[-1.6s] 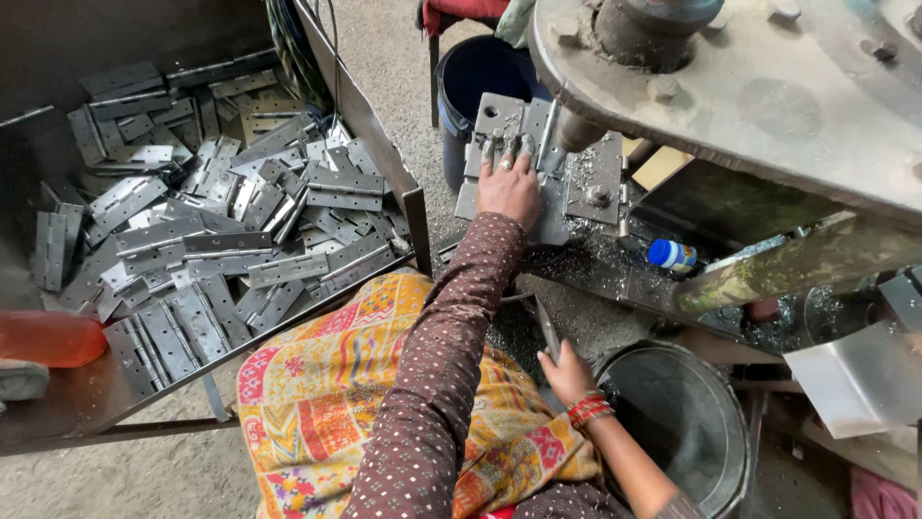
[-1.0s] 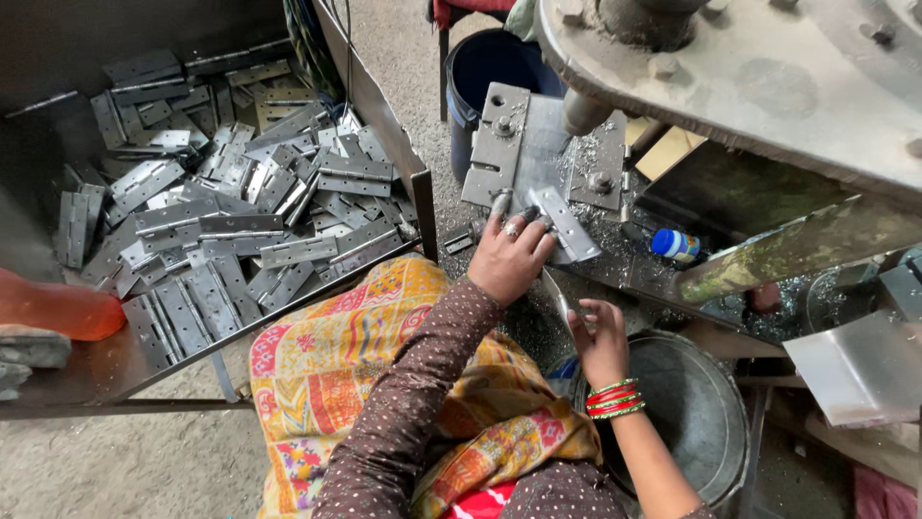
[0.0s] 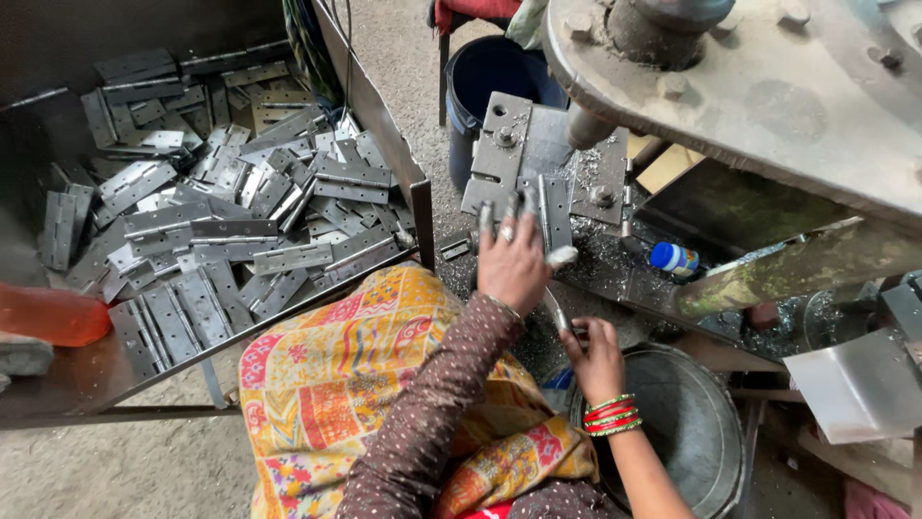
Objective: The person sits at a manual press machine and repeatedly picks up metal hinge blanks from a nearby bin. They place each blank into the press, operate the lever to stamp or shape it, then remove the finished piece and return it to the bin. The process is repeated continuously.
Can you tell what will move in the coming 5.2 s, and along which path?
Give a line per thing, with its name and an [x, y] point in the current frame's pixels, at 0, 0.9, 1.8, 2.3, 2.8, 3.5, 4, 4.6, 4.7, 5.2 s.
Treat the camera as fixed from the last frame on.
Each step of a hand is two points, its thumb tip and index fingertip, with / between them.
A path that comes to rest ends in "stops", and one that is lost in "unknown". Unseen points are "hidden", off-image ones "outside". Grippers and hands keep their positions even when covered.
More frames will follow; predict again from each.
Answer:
metal press lever handle: [558, 313] [561, 311] [545, 327] [558, 325] [554, 322] [564, 319] [563, 320] [559, 314] stops
steel butt hinge: [543, 212] [548, 173] [554, 150] [559, 140] [548, 133] stops
steel butt hinge: [351, 180] [351, 180] [351, 180] [351, 180] [351, 180] [361, 192] [364, 190] [346, 183] [346, 172] [529, 195]
left hand: [548, 253]/[532, 228] [535, 218]/[532, 204] [543, 201]/[540, 189] [544, 182]/[542, 179] [479, 237]/[482, 207] [353, 228]/[347, 199] [371, 219]/[350, 177] [356, 207]/[327, 167] [367, 197]/[317, 151] [530, 218]/[501, 176]
right hand: [564, 330]/[578, 322] [555, 348]/[579, 345] [541, 349]/[557, 350] [551, 349]/[567, 353] [542, 353]/[557, 354] [553, 346]/[568, 353] [551, 348]/[565, 355] [551, 340]/[565, 347] [549, 338]/[567, 341] [551, 343]/[576, 346]

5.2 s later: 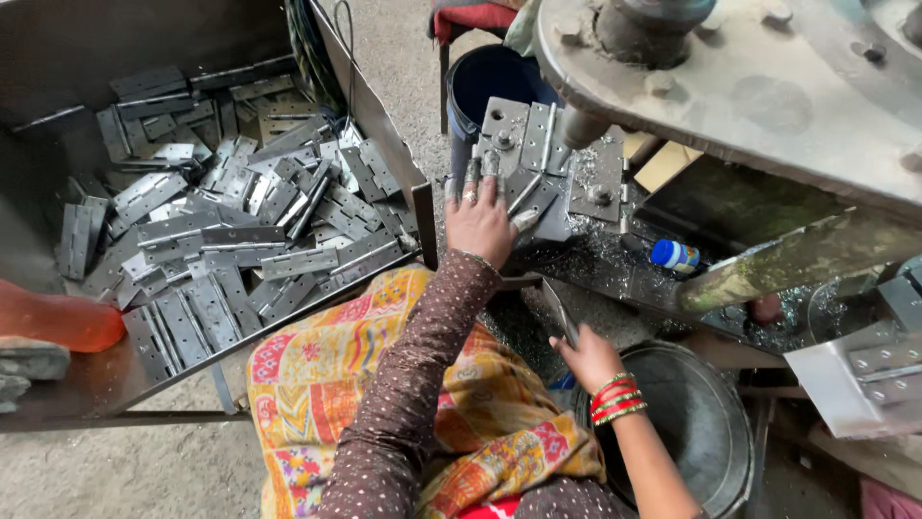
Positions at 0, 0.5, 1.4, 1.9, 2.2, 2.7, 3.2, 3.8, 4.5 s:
metal press lever handle: [559, 310] [555, 312] [542, 330] [554, 312] [547, 319] [547, 327] [545, 327] [548, 327] [556, 303]
steel butt hinge: [524, 195] [543, 191] [537, 195] [536, 165] [538, 162] [544, 159] [542, 158] [540, 143] [537, 214]
left hand: [526, 218]/[497, 178] [551, 225]/[530, 212] [531, 221]/[524, 208] [528, 204]/[524, 193] [527, 208]/[521, 203] [532, 201]/[529, 194] [533, 200]/[529, 198] [528, 180]/[527, 186] [527, 255]/[528, 233]
right hand: [553, 341]/[577, 344] [550, 343]/[572, 344] [540, 347]/[557, 349] [548, 343]/[569, 352] [539, 341]/[554, 342] [539, 350]/[555, 353] [541, 351]/[555, 353] [541, 353]/[558, 357] [564, 315]/[586, 300]

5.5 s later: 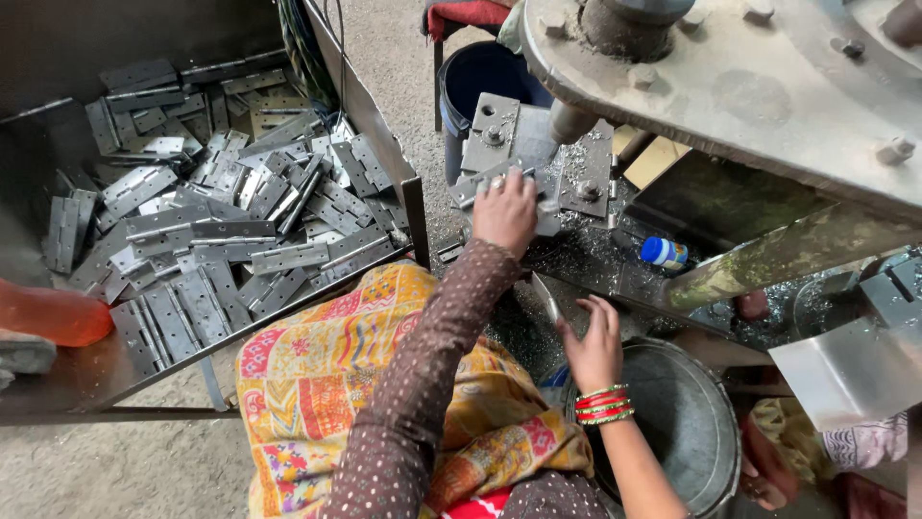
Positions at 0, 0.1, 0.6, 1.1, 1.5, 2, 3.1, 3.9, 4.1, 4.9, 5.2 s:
metal press lever handle: [547, 301] [550, 299] [550, 303] [542, 320] [539, 314] [538, 321] [550, 306] stops
steel butt hinge: [497, 183] [507, 180] [532, 182] [531, 183] [532, 156] [541, 145] [536, 124] stops
steel butt hinge: [290, 258] [290, 258] [290, 258] [290, 258] [290, 258] [290, 258] [290, 258] [277, 237] [298, 252] [277, 272] [279, 263]
left hand: [530, 195]/[527, 172] [500, 202]/[491, 164] [524, 217]/[520, 206] [516, 221]/[514, 206] [521, 199]/[517, 191] [530, 186]/[526, 179] [471, 226]/[469, 203] [267, 231]/[273, 222] [245, 241]/[234, 227] [303, 274]/[283, 246] [294, 266]/[292, 247]
right hand: [559, 317]/[584, 301] [561, 319]/[584, 301] [546, 335]/[569, 321] [537, 346]/[551, 348] [531, 336]/[549, 334] [532, 339]/[549, 339] [544, 338]/[561, 339] [542, 319]/[563, 311] [542, 319]/[563, 312] stops

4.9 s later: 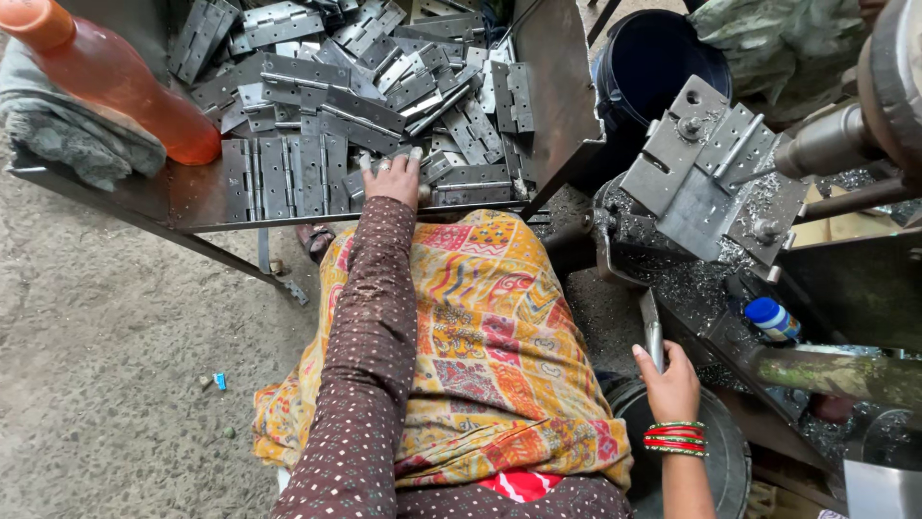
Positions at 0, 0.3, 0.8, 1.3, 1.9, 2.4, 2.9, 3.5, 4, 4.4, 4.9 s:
metal press lever handle: [651, 327] [652, 323] [650, 322] [647, 324] [635, 326] [626, 328] [614, 325] [613, 331] [605, 329] [645, 319] [661, 325]
steel butt hinge: [396, 173] [398, 165] [415, 136] [681, 167] [709, 194] [714, 197] [715, 168] [733, 163] [739, 145] [727, 171] [729, 264]
left hand: [420, 186]/[414, 150] [411, 175]/[418, 155] [407, 159]/[396, 128] [663, 177]/[675, 146] [689, 214]/[689, 198] [683, 228]/[694, 209] [676, 214]/[675, 201] [697, 204]/[696, 196] [704, 180]/[703, 173] [692, 217]/[685, 213] [713, 267]/[700, 244]
right hand: [638, 347]/[657, 347] [635, 342]/[654, 345] [631, 343]/[647, 344] [629, 347]/[652, 348] [620, 351]/[640, 355] [611, 349]/[627, 359] [598, 342]/[612, 348] [598, 350]/[611, 359] [596, 347]/[608, 354] [647, 348]/[664, 349] [670, 346]/[692, 341]

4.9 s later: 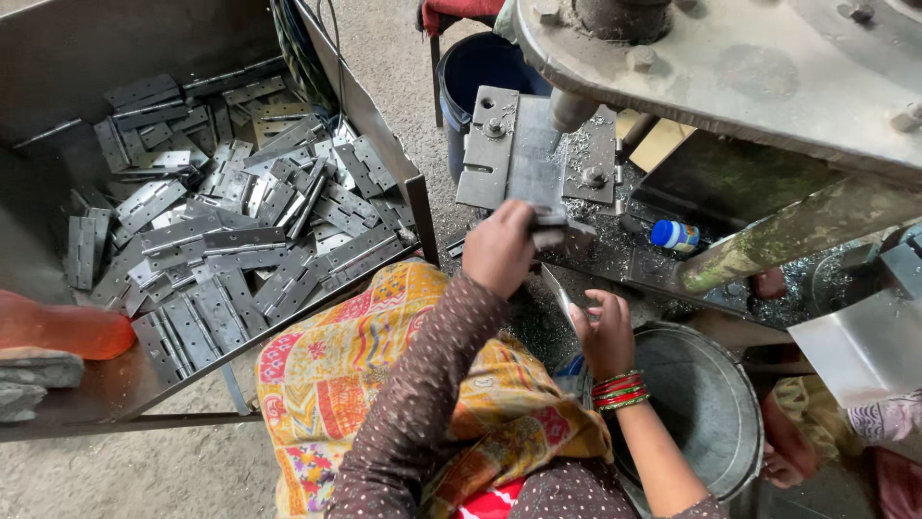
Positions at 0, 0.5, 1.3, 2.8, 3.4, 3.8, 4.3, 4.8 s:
metal press lever handle: [558, 293] [556, 293] [552, 298] [546, 315] [559, 293] [544, 310] [555, 302] [557, 296]
steel butt hinge: [555, 223] [497, 176] [529, 172] [522, 173] [530, 156] [528, 159] [534, 140] [532, 127]
left hand: [541, 233]/[522, 221] [539, 159]/[528, 152] [522, 211]/[517, 201] [510, 204]/[502, 196] [527, 208]/[522, 204] [519, 207]/[515, 199] [525, 187]/[523, 181] [518, 180]/[520, 174]
right hand: [572, 307]/[590, 292] [568, 310]/[583, 299] [556, 320]/[577, 303] [542, 332]/[559, 331] [552, 321]/[575, 323] [541, 332]/[559, 334] [552, 327]/[572, 331] [554, 330]/[580, 329]

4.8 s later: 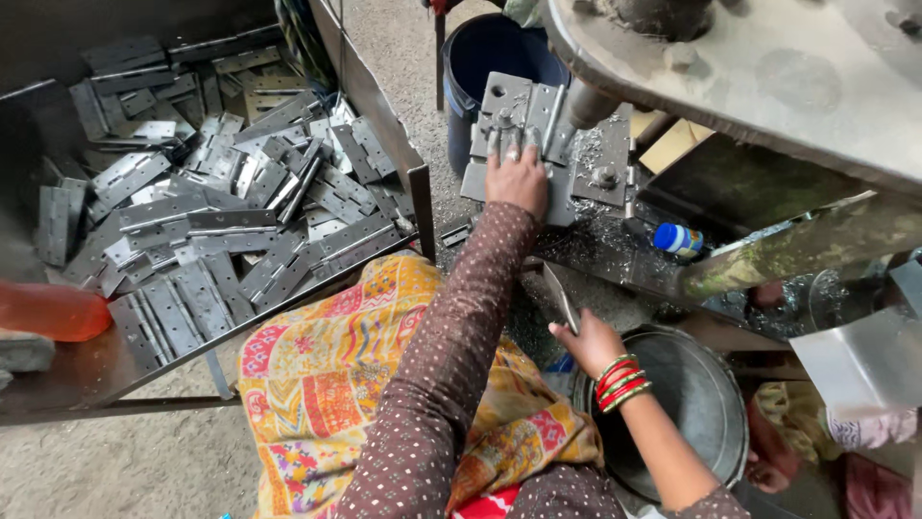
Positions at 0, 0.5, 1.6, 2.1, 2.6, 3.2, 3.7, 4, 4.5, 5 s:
metal press lever handle: [560, 298] [555, 307] [573, 292] [577, 286] [559, 287] [563, 296] [552, 307] [544, 309] stops
steel butt hinge: [357, 241] [357, 241] [350, 234] [313, 233] [348, 186] [552, 197] [548, 169] [544, 168] [544, 142] [551, 130]
left hand: [534, 177]/[536, 170] [537, 198]/[535, 194] [356, 238]/[355, 227] [307, 245]/[302, 228] [374, 189]/[357, 178] [548, 242]/[537, 222] [533, 211]/[530, 200] [530, 213]/[525, 202] [529, 192]/[526, 186] [540, 174]/[537, 170]
right hand: [555, 333]/[581, 334] [544, 337]/[561, 336] [568, 320]/[587, 322] [569, 315]/[586, 320] [554, 317]/[579, 316] [558, 325]/[588, 322] [549, 332]/[564, 335] [539, 332]/[557, 331] [536, 326]/[552, 326] [543, 326]/[561, 329]

